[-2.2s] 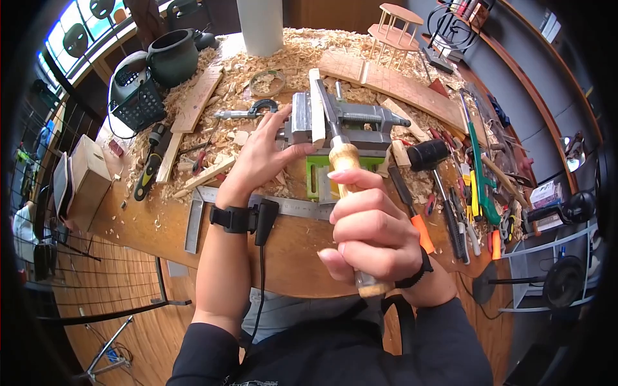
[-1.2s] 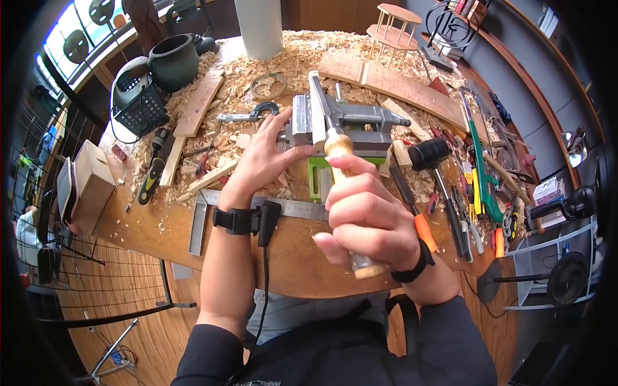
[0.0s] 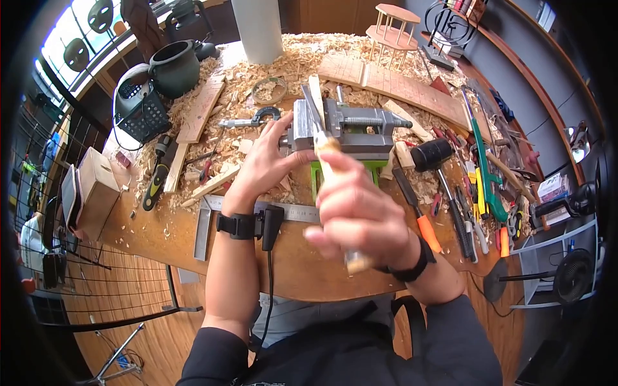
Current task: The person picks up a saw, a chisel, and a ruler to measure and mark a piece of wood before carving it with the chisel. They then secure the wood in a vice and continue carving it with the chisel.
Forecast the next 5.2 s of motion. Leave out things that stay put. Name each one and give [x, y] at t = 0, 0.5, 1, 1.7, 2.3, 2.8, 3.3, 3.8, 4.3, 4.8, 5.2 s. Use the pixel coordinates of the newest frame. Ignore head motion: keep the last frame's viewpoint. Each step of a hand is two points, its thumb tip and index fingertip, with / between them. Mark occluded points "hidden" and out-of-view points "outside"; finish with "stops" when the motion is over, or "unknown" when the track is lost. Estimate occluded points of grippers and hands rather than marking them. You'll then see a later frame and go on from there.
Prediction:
wooden-handled chisel: [328, 152] [342, 151] [340, 147] [344, 147] [333, 141] [323, 150] [324, 144] [323, 139] [358, 186] [340, 193] [351, 216]
right hand: [308, 234]/[332, 234] [314, 237]/[342, 236] [318, 229]/[338, 229] [325, 218]/[352, 221] [311, 228]/[334, 229] [310, 239]/[333, 244] [312, 224]/[336, 229] [309, 213]/[333, 217] [345, 301]/[379, 300] [322, 292]/[352, 295] [327, 310]/[355, 316]

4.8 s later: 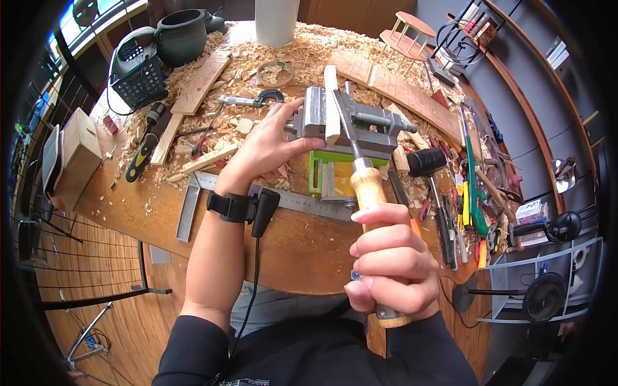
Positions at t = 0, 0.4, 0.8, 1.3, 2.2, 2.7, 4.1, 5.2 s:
wooden-handled chisel: [366, 183] [370, 208] [383, 212] [366, 202] [367, 199] [364, 197] [343, 212] [415, 210]
right hand: [338, 283]/[371, 286] [338, 303]/[369, 308] [347, 311]/[379, 315] [336, 298]/[366, 306] [339, 286]/[365, 296] [332, 289]/[358, 298] [342, 302]/[364, 246] [428, 260]/[445, 224]

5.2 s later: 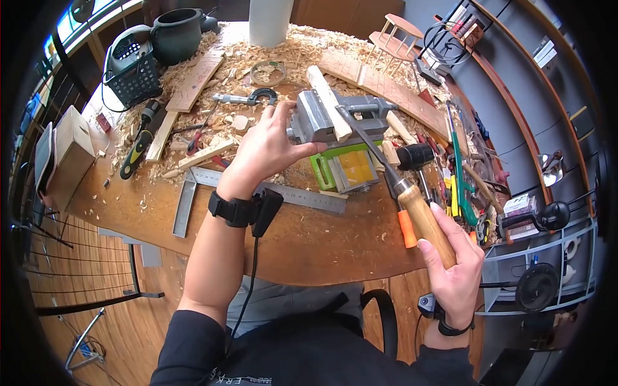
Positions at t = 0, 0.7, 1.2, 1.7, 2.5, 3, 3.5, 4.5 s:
wooden-handled chisel: [408, 196] [405, 187] [402, 178] [399, 172] [391, 168] [398, 181] [396, 174] [392, 169]
right hand: [423, 243]/[437, 207] [424, 235]/[434, 196] [419, 228]/[430, 188] [415, 222]/[427, 181] [407, 222]/[419, 181] [412, 234]/[425, 192] [411, 226]/[424, 185] [409, 225]/[421, 184]

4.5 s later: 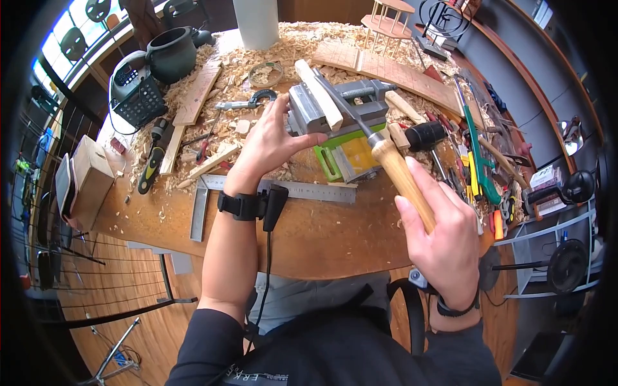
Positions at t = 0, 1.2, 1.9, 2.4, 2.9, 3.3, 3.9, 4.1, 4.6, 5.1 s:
wooden-handled chisel: [384, 152] [386, 153] [379, 144] [381, 147] [381, 144] [371, 130] [372, 128] [365, 120] [366, 118] [390, 113]
right hand: [411, 210]/[418, 164] [406, 203]/[415, 159] [404, 200]/[412, 155] [405, 199]/[413, 156] [400, 192]/[407, 152] [396, 181]/[402, 141] [393, 172]/[400, 133] [391, 169]/[398, 132] [395, 167]/[400, 130] [409, 162]/[415, 126]

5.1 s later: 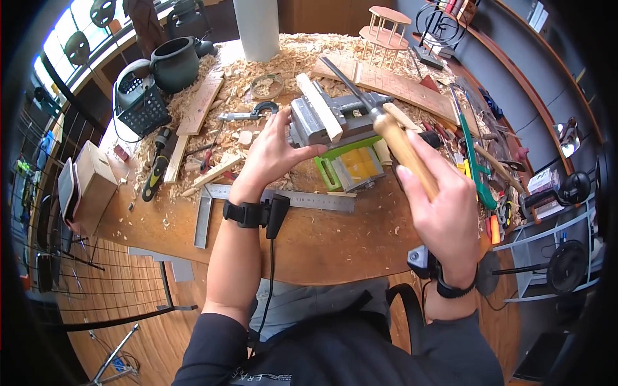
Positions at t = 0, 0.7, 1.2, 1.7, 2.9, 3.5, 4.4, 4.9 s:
wooden-handled chisel: [386, 126] [383, 149] [382, 150] [379, 151] [371, 143] [372, 143] [416, 139] [406, 192]
right hand: [404, 172]/[410, 138] [406, 185]/[410, 157] [403, 188]/[407, 160] [398, 188]/[404, 159] [390, 182]/[396, 155] [393, 177]/[396, 149] [431, 182]/[435, 157] [426, 230]/[426, 202]

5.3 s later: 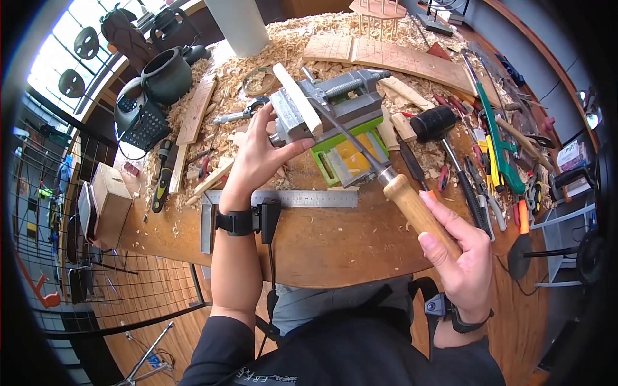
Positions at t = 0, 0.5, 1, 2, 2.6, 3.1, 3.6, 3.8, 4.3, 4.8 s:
wooden-handled chisel: [398, 187] [402, 192] [396, 185] [384, 188] [381, 188] [379, 183] [379, 183] [377, 177] stops
right hand: [423, 238]/[428, 197] [430, 240]/[431, 201] [423, 237]/[425, 198] [411, 243]/[419, 198] [403, 243]/[411, 198] [402, 240]/[410, 196] [397, 233]/[406, 189] [398, 227]/[406, 184] stops

